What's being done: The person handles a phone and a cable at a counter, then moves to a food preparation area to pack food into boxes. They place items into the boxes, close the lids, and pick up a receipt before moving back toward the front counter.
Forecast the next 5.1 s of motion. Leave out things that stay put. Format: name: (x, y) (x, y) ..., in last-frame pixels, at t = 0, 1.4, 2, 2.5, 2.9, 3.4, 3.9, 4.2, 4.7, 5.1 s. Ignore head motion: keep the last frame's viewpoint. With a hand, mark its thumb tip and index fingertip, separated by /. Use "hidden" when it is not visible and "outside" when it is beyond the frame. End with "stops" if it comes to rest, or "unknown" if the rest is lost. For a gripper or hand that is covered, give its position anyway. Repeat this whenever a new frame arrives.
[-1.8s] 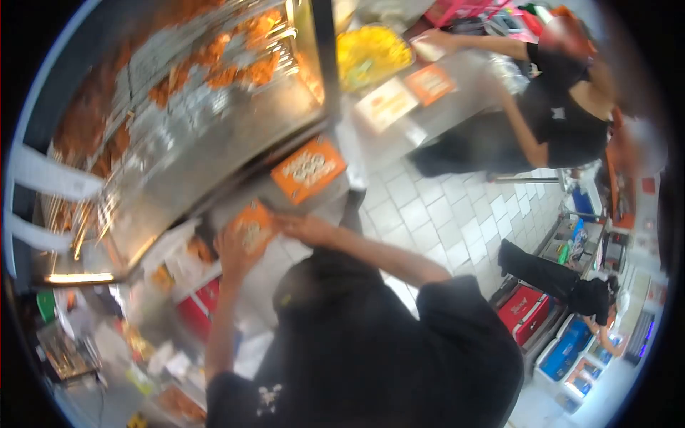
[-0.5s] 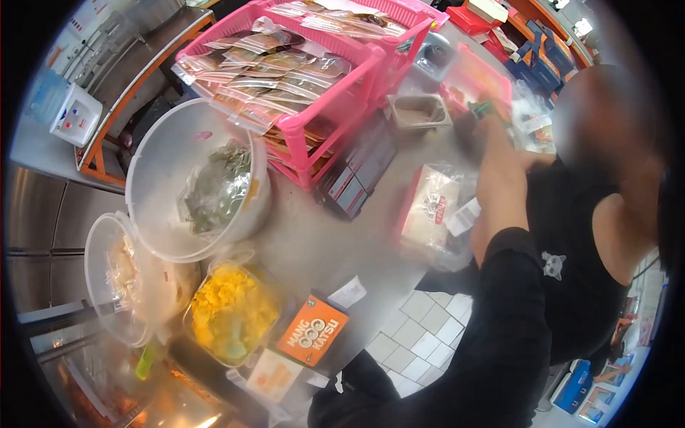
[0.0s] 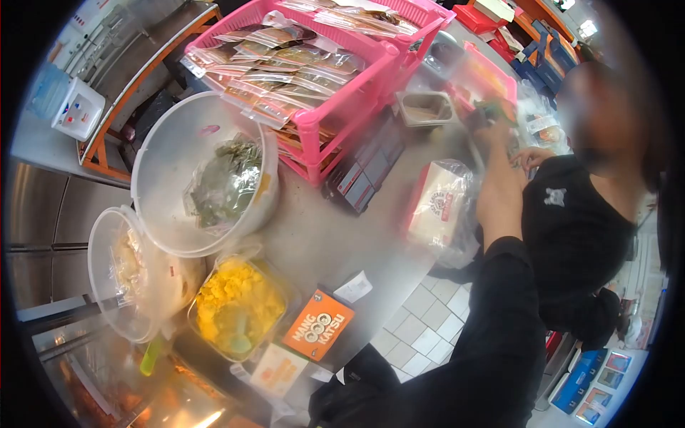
orange Mang Katsu box: hidden outside (244, 427) outside outside outside (245, 427) outside outside outside
left hand: (246, 401)/(234, 393) outside/(239, 427) outside outside outside outside outside outside outside outside
right hand: (477, 130)/(496, 116) (340, 249)/(347, 240) (363, 251)/(369, 250) outside/(293, 427) outside (272, 421)/(285, 421) (339, 237)/(349, 226) (354, 242)/(354, 236) (307, 385)/(304, 379) outside/(274, 427)

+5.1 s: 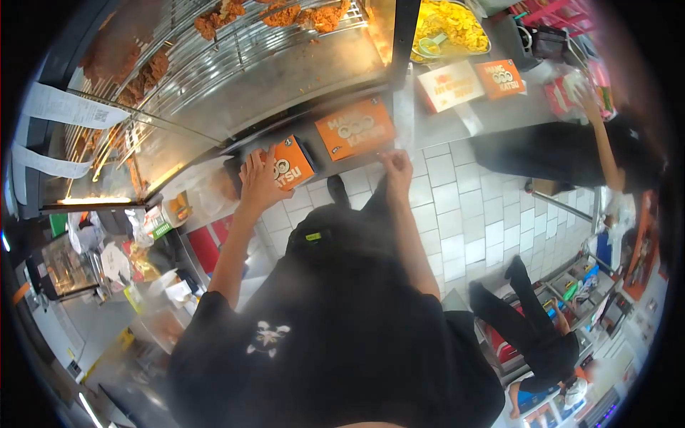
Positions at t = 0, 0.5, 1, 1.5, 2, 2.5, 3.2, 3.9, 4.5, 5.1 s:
orange Mang Katsu box: (280, 167) (274, 167) (274, 167) (279, 165) (320, 155) (377, 129) stops
white 'love in every bite' box: (449, 86) (449, 86) (449, 86) (449, 86) (449, 86) (449, 86) (455, 85) (462, 87) (474, 68) (469, 89)
long paper receipt: (404, 112) (404, 112) (404, 112) (404, 112) (389, 129) (408, 98) stops
white paper receipt: hidden hidden hidden hidden hidden hidden hidden (470, 121) (469, 113) (481, 137)
left hand: (292, 191)/(277, 146) (366, 152)/(356, 141) (362, 149)/(351, 146) (293, 185)/(278, 152) (320, 188)/(309, 141) (342, 150)/(311, 127) (473, 120)/(465, 96) (475, 100)/(460, 63) (484, 89)/(474, 46) (473, 140)/(473, 113)
right hand: (382, 154)/(388, 154) (373, 149)/(382, 149) (367, 147)/(382, 151) (405, 159)/(415, 163) (381, 162)/(385, 160) (409, 146)/(411, 137) (484, 99)/(494, 73) (468, 137)/(471, 128) (468, 137)/(471, 127) (480, 132)/(483, 126)

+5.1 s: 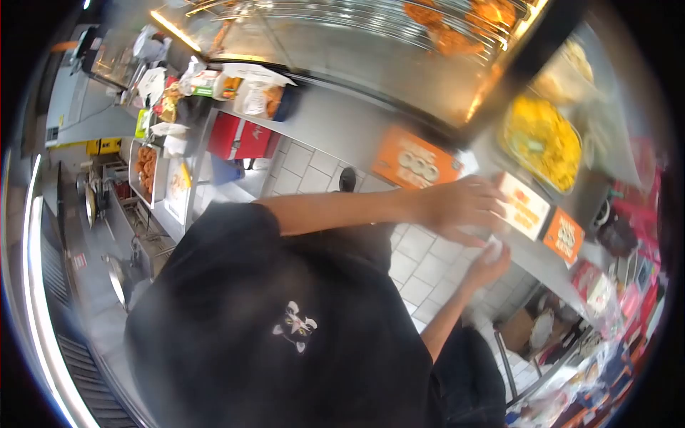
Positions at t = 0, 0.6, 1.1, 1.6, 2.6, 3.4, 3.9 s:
white paper receipt: (492, 250) (232, 112) (343, 147) (357, 126) (353, 129) (358, 127) (353, 130)
left hand: (476, 242)/(497, 221) (235, 137)/(238, 130) (289, 127)/(295, 119) (329, 142)/(338, 134) (322, 147)/(327, 140) (320, 143)/(328, 137) (227, 76)/(220, 62)
right hand: (495, 246)/(503, 244) (227, 139)/(223, 121) (333, 163)/(334, 167) (347, 145)/(356, 134) (331, 138)/(339, 133) (346, 140)/(366, 129) (286, 95)/(289, 82)

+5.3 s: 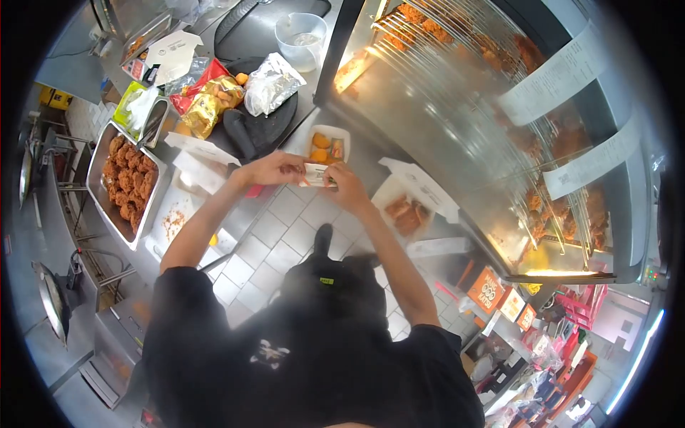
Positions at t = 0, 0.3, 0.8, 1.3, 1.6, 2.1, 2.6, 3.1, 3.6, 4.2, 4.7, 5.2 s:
small nugget box: (324, 155) (331, 155) (325, 158) (318, 155) (352, 224) (458, 323) (488, 351) (485, 357) (481, 353) (452, 342) (339, 243) hidden
left hand: (294, 186)/(301, 177) (306, 186)/(303, 167) (317, 140)/(315, 141) (323, 145)/(331, 143) (391, 236)/(389, 212) (495, 346)/(505, 328) (519, 364)/(524, 351) (517, 365)/(522, 356) (511, 363)/(520, 353) (472, 365)/(481, 355) (368, 264)/(358, 249) (384, 181)/(380, 167)
right hand: (319, 190)/(327, 181) (328, 180)/(344, 171) (347, 138)/(348, 148) (336, 149)/(340, 144) (436, 230)/(436, 224) (539, 368)/(537, 367) (554, 368)/(552, 366) (538, 310)/(535, 310) (530, 320)/(528, 320) (475, 352)/(477, 343) (449, 310)/(443, 306) (414, 374)/(409, 373)

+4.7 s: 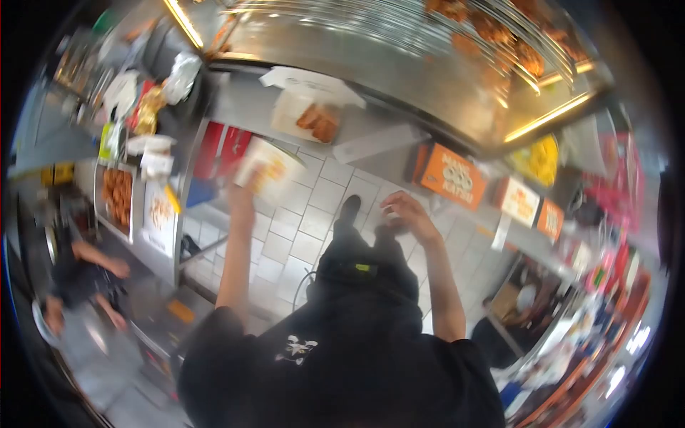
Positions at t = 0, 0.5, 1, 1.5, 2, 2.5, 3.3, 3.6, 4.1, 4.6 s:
left hand: (260, 172)/(252, 163) (300, 102)/(296, 93) (415, 292)/(413, 282) (489, 364)/(487, 359) (499, 391)/(508, 385) (490, 395)/(488, 388) (483, 394)/(480, 386) (494, 407)/(491, 402) (509, 396)/(507, 393) (518, 395)/(515, 391)
right hand: (394, 208)/(388, 205) (424, 313)/(420, 312) (412, 349)/(407, 347) (476, 383)/(474, 382) (478, 394)/(471, 397) (487, 381)/(485, 379) (477, 407)/(476, 404) (517, 426)/(519, 423) outside outside

